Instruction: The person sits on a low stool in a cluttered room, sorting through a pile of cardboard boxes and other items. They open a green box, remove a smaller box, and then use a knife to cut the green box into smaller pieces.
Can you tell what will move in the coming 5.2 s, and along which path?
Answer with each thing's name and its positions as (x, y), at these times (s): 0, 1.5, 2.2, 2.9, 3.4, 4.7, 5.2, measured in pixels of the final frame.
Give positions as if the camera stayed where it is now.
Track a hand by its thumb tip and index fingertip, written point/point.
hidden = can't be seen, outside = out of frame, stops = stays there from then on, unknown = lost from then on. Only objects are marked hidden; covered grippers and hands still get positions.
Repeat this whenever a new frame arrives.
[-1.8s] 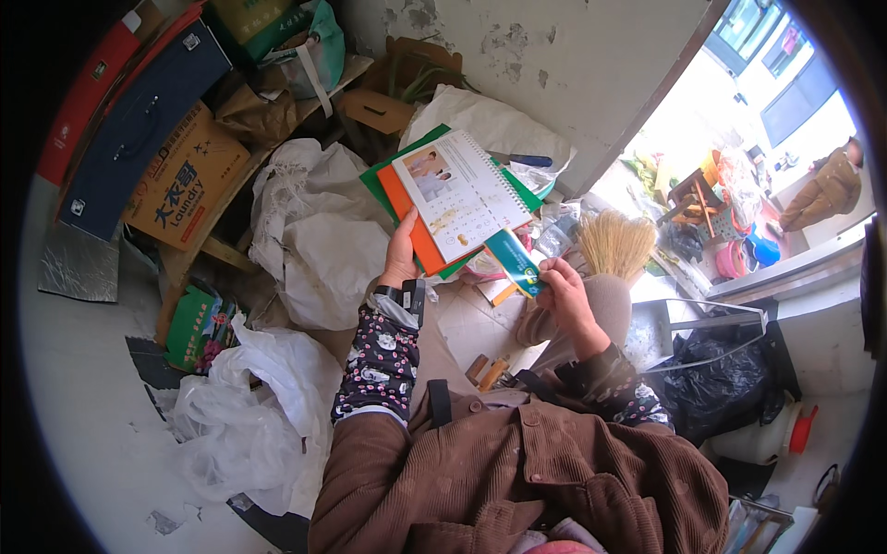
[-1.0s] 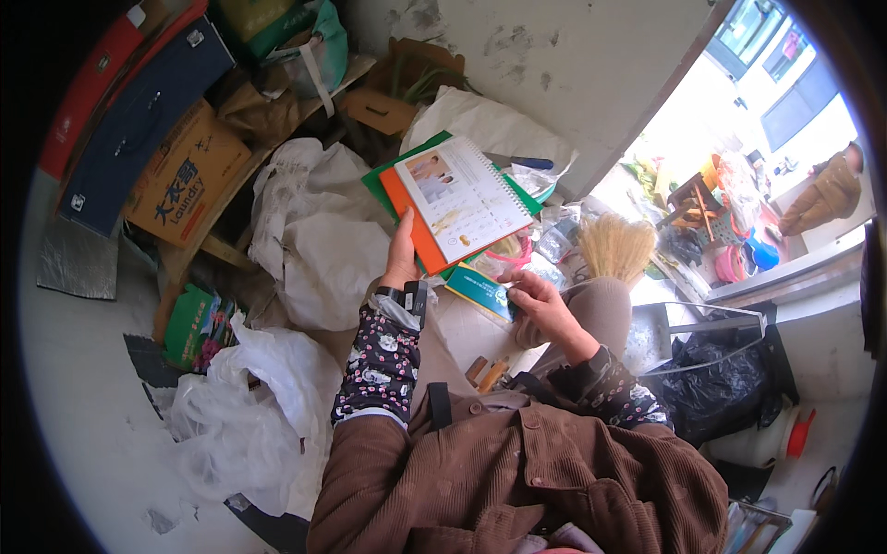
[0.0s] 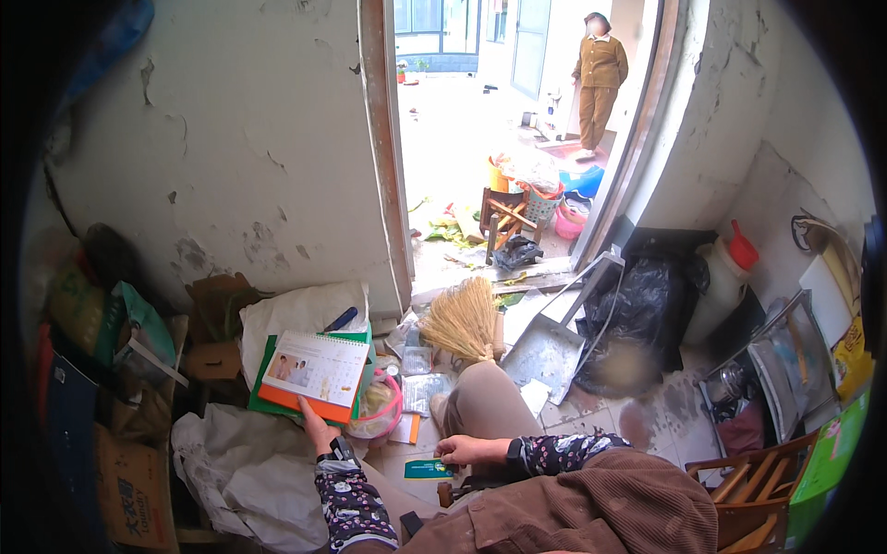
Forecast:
small teal card packet: (428, 470) (424, 466) (417, 463) (416, 464) (376, 422) hidden hidden
left hand: (297, 397)/(310, 388) (313, 402)/(318, 406) (356, 410)/(314, 394) (339, 400)/(321, 395) (333, 390)/(327, 377) (360, 433)/(358, 434) (362, 432)/(362, 434)
right hand: (442, 461)/(437, 461) (439, 458)/(434, 458) (434, 455)/(431, 455) (434, 457)/(430, 457) (393, 419)/(389, 417) outside (590, 524)/(601, 512)

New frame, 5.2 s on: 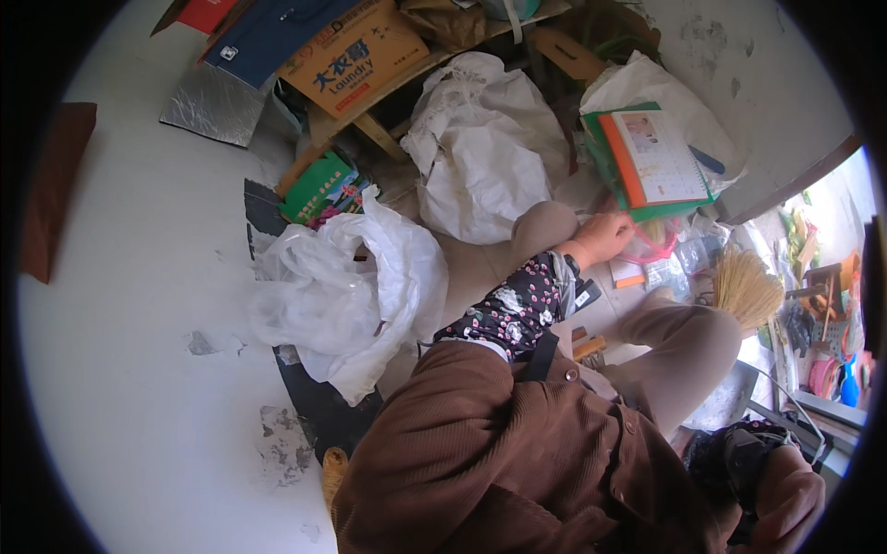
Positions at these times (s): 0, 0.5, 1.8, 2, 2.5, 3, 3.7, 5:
spiral desk calendar with flat green cardboard: (650, 159) (650, 159) (654, 158) (656, 161) (677, 147) (579, 217) (580, 125) (584, 36)
left hand: (634, 231)/(628, 231) (633, 231)/(630, 231) (639, 194)/(612, 184) (640, 202)/(614, 189) (603, 159)/(619, 167) (514, 231)/(519, 217) (529, 154)/(537, 149) (552, 103)/(560, 112)

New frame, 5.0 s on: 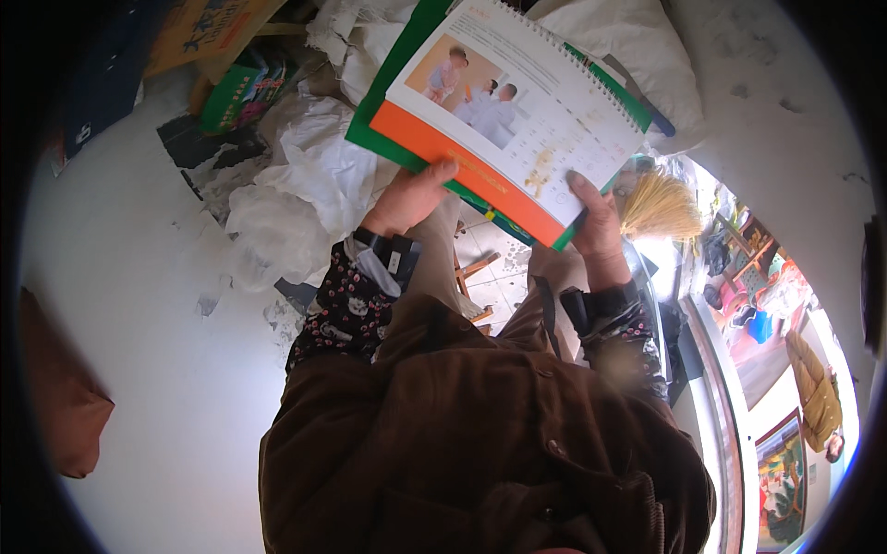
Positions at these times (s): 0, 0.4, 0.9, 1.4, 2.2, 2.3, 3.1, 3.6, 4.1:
spiral desk calendar with flat green cardboard: (502, 118) (537, 176) (532, 176) (519, 146) (475, 151) (462, 113) (289, 71) hidden hidden
left hand: (445, 159)/(461, 136) (350, 327)/(347, 313) (316, 301)/(317, 296) (183, 202)/(183, 191) unknown
right hand: (579, 180)/(572, 161) (619, 264)/(615, 224) (616, 313)/(618, 248) (628, 304)/(631, 224) (596, 384)/(628, 271) (598, 342)/(619, 241) (504, 333)/(530, 172) unknown

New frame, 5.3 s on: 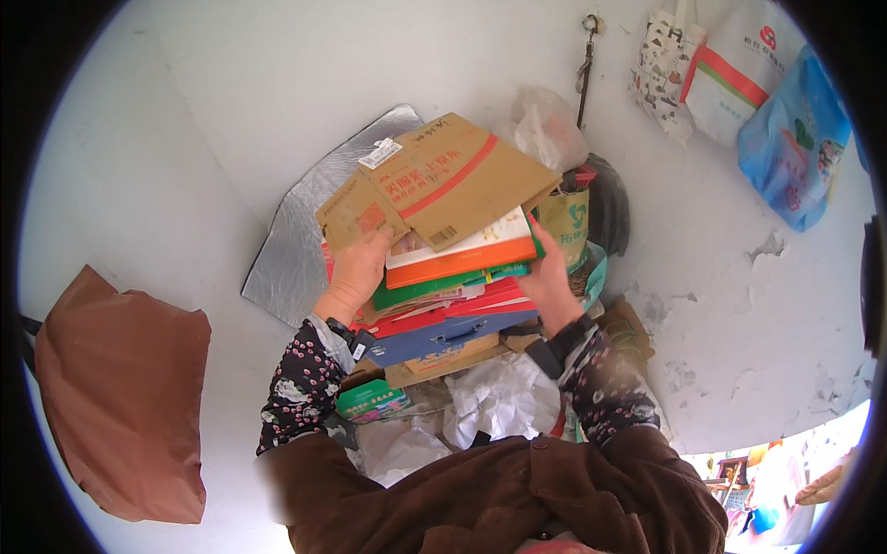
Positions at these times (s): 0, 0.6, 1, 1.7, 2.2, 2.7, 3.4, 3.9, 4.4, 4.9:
spiral desk calendar with flat green cardboard: (460, 253) (441, 253) hidden hidden hidden hidden hidden hidden hidden hidden
flattened brown carton with red stripe: (437, 184) (444, 186) (441, 199) (430, 216) (444, 206) (439, 212) (442, 226) (479, 233) (561, 238) (539, 231)
plain flattened brown carton with tape: hidden hidden hidden hidden hidden hidden (344, 230) (344, 230) (405, 226) (353, 205)
left hand: (383, 249)/(387, 234) (377, 244)/(384, 230) (390, 267)/(378, 249) (332, 274)/(333, 274) (408, 236)/(395, 193) (391, 235)/(366, 206) (380, 287)/(374, 274) (434, 298)/(424, 275) (377, 274)/(391, 269) (338, 298)/(334, 286)
right hand: (538, 226)/(519, 222) (504, 226)/(507, 218) (526, 227)/(523, 216) (539, 232)/(544, 226) (537, 218)/(544, 207) (516, 227)/(513, 222) (501, 244)/(486, 243) (547, 258)/(536, 253) (628, 282)/(615, 270) (612, 270)/(600, 259)

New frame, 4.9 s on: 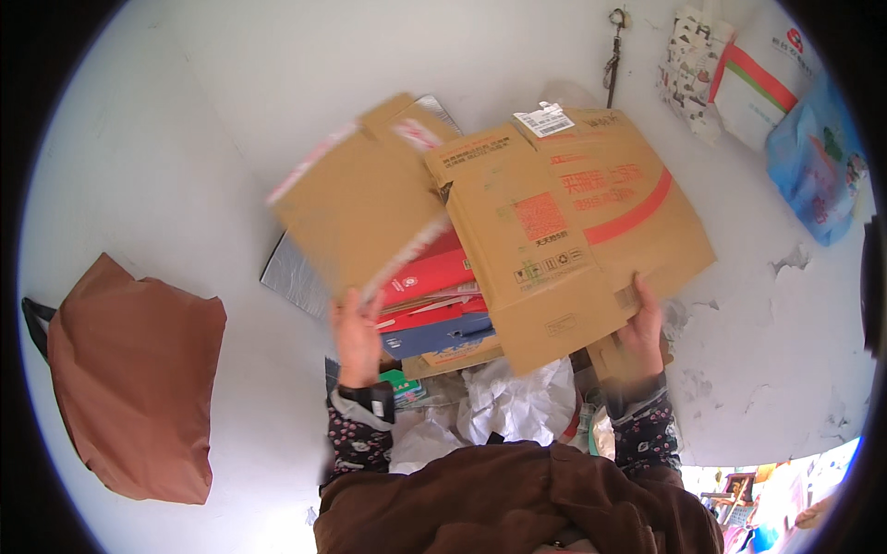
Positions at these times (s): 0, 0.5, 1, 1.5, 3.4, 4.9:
flattened brown carton with red stripe: (565, 229) (557, 250) (524, 253) (507, 250) (457, 262) (483, 284)
plain flattened brown carton with tape: (371, 198) (475, 176) (524, 224) (540, 226) (477, 241) (485, 275)
red gift box with gold rope handle: (427, 273) (427, 273) (427, 273) (427, 273) (356, 168) (435, 224)
left hand: (354, 293)/(351, 281) (411, 281)/(414, 267) (476, 288)/(478, 275) (329, 286)/(353, 288) (273, 263)/(299, 252) (505, 441)/(501, 446)
right hand: (640, 276)/(628, 264) (576, 266)/(570, 252) (573, 276)/(550, 264) (587, 259)/(578, 250) (490, 263)/(487, 265) (601, 503)/(595, 506)

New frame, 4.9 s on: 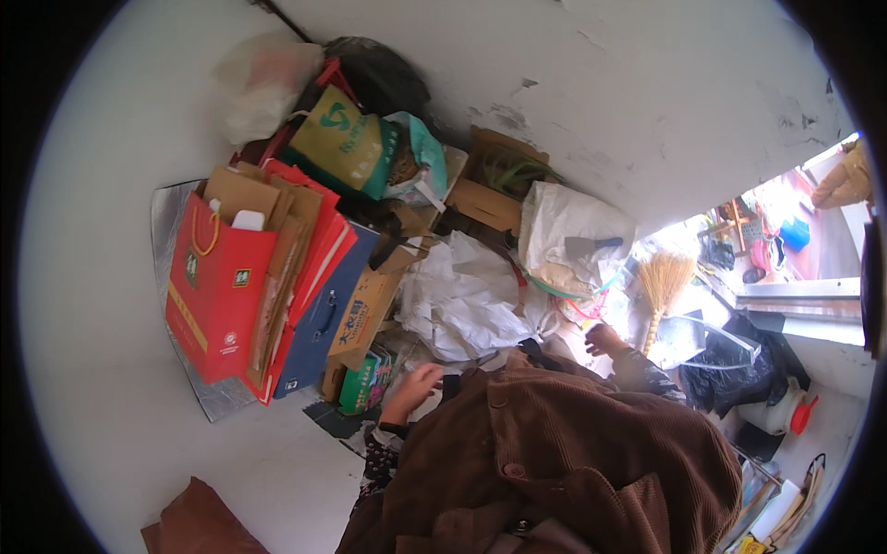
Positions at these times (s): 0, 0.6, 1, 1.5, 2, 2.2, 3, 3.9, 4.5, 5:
low wooden folding stool: hidden hidden hidden hidden (591, 407) (591, 407) (591, 407) (585, 413) (580, 388) (580, 388)
left hand: (430, 369)/(434, 373) (467, 380)/(467, 379) (471, 378)/(471, 377) (478, 390)/(478, 391) (553, 405)/(551, 407) (545, 395)/(542, 396) (539, 399)/(539, 400) (561, 373)/(563, 376) (560, 315)/(561, 315) (555, 316)/(554, 314)
right hand: (586, 335)/(585, 339) (679, 343)/(675, 344) (620, 390)/(617, 390) (628, 371)/(626, 370) (681, 372)/(678, 371) (677, 381)/(674, 381) (599, 386)/(598, 386) (591, 422)/(589, 422) (581, 344)/(576, 345) (572, 369)/(569, 369)

